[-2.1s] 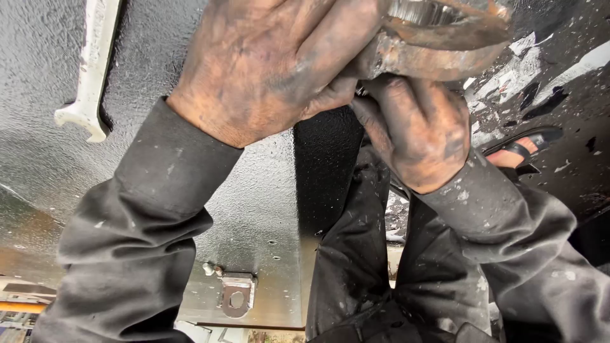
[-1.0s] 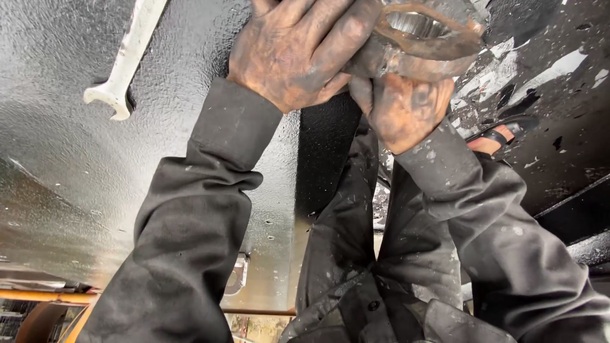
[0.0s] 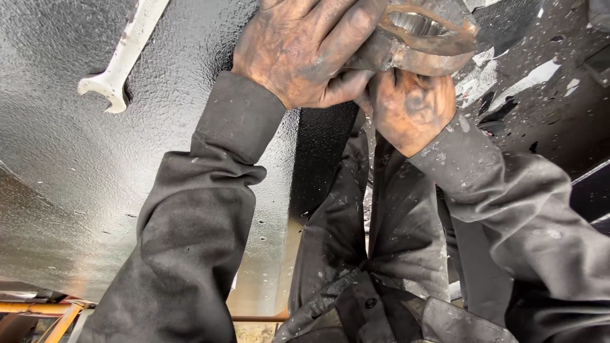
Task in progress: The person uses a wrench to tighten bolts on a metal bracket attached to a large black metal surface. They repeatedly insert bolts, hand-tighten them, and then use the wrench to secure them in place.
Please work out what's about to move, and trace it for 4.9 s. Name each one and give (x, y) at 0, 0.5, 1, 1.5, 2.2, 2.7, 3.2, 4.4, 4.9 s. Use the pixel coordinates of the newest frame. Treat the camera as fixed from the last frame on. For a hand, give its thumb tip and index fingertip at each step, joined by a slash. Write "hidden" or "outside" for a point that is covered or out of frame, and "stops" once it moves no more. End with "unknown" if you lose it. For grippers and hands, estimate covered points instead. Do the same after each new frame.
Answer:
left hand: (368, 63)/outside (372, 66)/outside (381, 72)/(376, 0) (378, 73)/(374, 7) (383, 72)/(376, 10) (382, 68)/(378, 9) (381, 78)/(380, 10) unknown
right hand: (355, 73)/(373, 43) (347, 99)/(390, 61) (353, 82)/(359, 58) (356, 66)/(370, 28) (366, 93)/(389, 63) (368, 84)/(367, 55) (356, 71)/(366, 56) (359, 83)/(374, 70) (357, 88)/(375, 67)

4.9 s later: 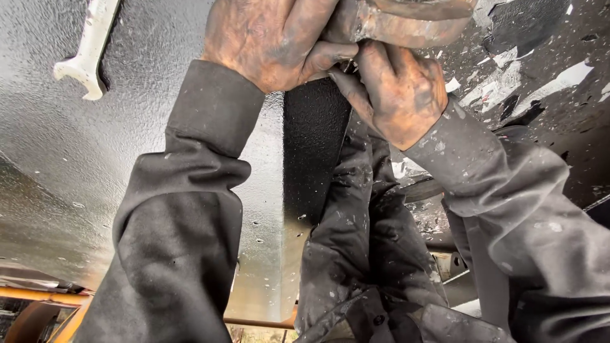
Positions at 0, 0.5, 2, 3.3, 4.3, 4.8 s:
silver combination wrench: (95, 34) (95, 34) (95, 34) (95, 34) (358, 178) (381, 158)
steel hex bolt: (349, 66) hidden hidden (275, 91) stops
large rusty metal bracket with round hole: (400, 17) (400, 16) (401, 14) (338, 28) stops
left hand: (361, 56)/outside (363, 62)/outside (369, 53)/outside outside (402, 182)/(404, 172) (400, 191)/(392, 186)
right hand: (344, 74)/(362, 49) (338, 63)/(369, 49) (358, 58)/(351, 16) (383, 120)/(391, 109) (418, 195)/(423, 157) (414, 178)/(398, 152)

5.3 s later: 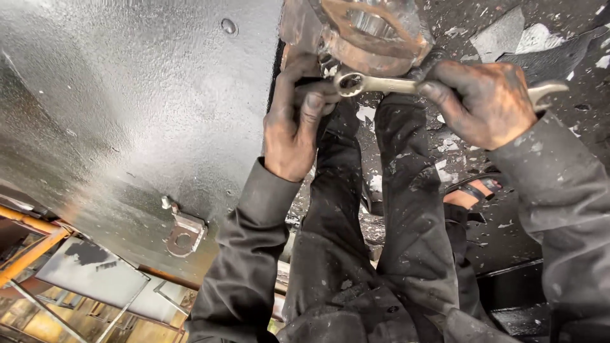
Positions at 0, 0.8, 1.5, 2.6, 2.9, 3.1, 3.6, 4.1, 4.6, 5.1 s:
silver combination wrench: (434, 89) (459, 59) (470, 52) (363, 128) (422, 131) (449, 120) (493, 13) outside (456, 124) (292, 128)
steel hex bolt: (329, 69) hidden hidden (381, 38) (367, 46) (365, 38) (357, 38) (350, 107) (342, 84) (315, 100)
large rusty metal bracket with round hole: (357, 30) (357, 30) (357, 30) (357, 30) (357, 30) (357, 30) (387, 8) outside outside outside
left hand: (320, 96)/(312, 66) (358, 82)/(349, 71) (365, 76)/(359, 62) (351, 47)/(346, 76) (369, 70)/(354, 68) (366, 62)/(356, 50) (361, 64)/(345, 41) (360, 140)/(354, 118) (349, 128)/(341, 108) (281, 128)/(306, 116)
right hand: (427, 85)/(436, 90) (456, 62)/(461, 48) (456, 55)/(455, 42) (374, 135)/(362, 139) (395, 149)/(403, 154) (419, 133)/(421, 139) (446, 42)/(486, 8) (504, 7)/outside (413, 137)/(424, 135) (327, 158)/(330, 155)

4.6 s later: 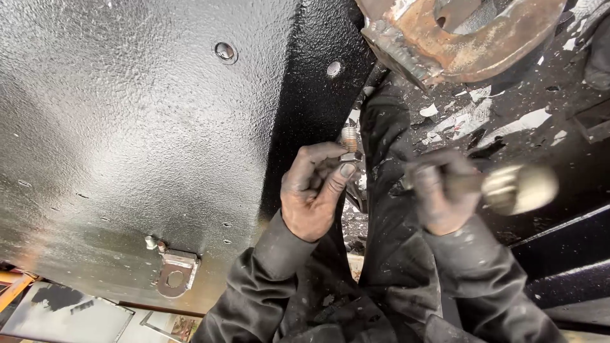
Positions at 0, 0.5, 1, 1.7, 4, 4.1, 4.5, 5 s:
silver combination wrench: (472, 184) (291, 176) (255, 161) (298, 184) hidden outside outside outside
steel hex bolt: (350, 145) (323, 167) (258, 131) (328, 156) hidden (422, 25) outside outside
left hand: (351, 171)/(341, 152) (281, 182)/(305, 163) (232, 146)/(236, 136) (319, 175)/(305, 168) unknown
right hand: (415, 174)/(426, 172) (329, 199)/(331, 197) (379, 103)/(382, 80) (377, 137)/(383, 115) (431, 3)/outside (427, 15)/(440, 6) outside outside

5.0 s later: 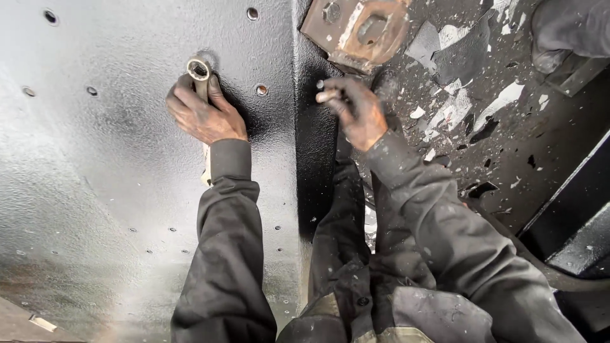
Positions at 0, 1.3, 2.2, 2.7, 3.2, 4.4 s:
steel hex bolt: (327, 96) (328, 82) (332, 81) stops
left hand: (209, 74)/(190, 78) (218, 82)/(198, 78) (216, 78)/(196, 77) (219, 76)/(199, 74) stops
right hand: (332, 97)/(328, 81) (336, 86)/(332, 72) (329, 88)/(343, 74) (334, 84)/(343, 81) (333, 72)/(339, 82) (333, 79)/(340, 88)

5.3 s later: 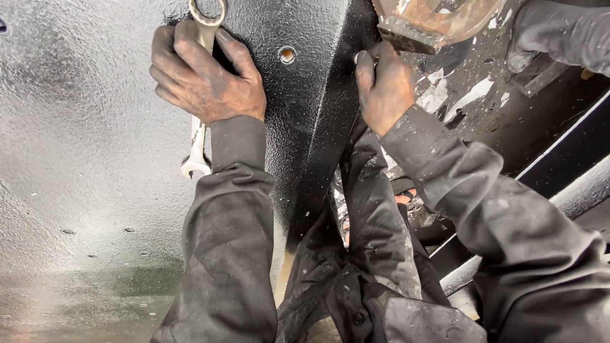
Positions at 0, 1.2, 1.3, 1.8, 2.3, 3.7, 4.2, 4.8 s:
silver combination wrench: (201, 88) (202, 89) (198, 89) (203, 87) (198, 89) (207, 69) stops
steel hex bolt: (360, 58) (361, 61) (357, 60) (361, 60) (362, 58) (378, 48) (369, 43) hidden
left hand: (219, 33)/(188, 20) (219, 34)/(187, 20) (218, 35)/(186, 23) (219, 34)/(188, 22) (220, 33)/(185, 20) (221, 20)/(194, 4) (223, 19)/(194, 4) (224, 15)/outside
right hand: (365, 54)/(369, 59) (361, 58)/(374, 62) (362, 59)/(369, 71) (365, 62)/(378, 55) (365, 61)/(375, 59) (368, 54)/(380, 36) (375, 43)/(377, 33) (371, 39)/(375, 54)

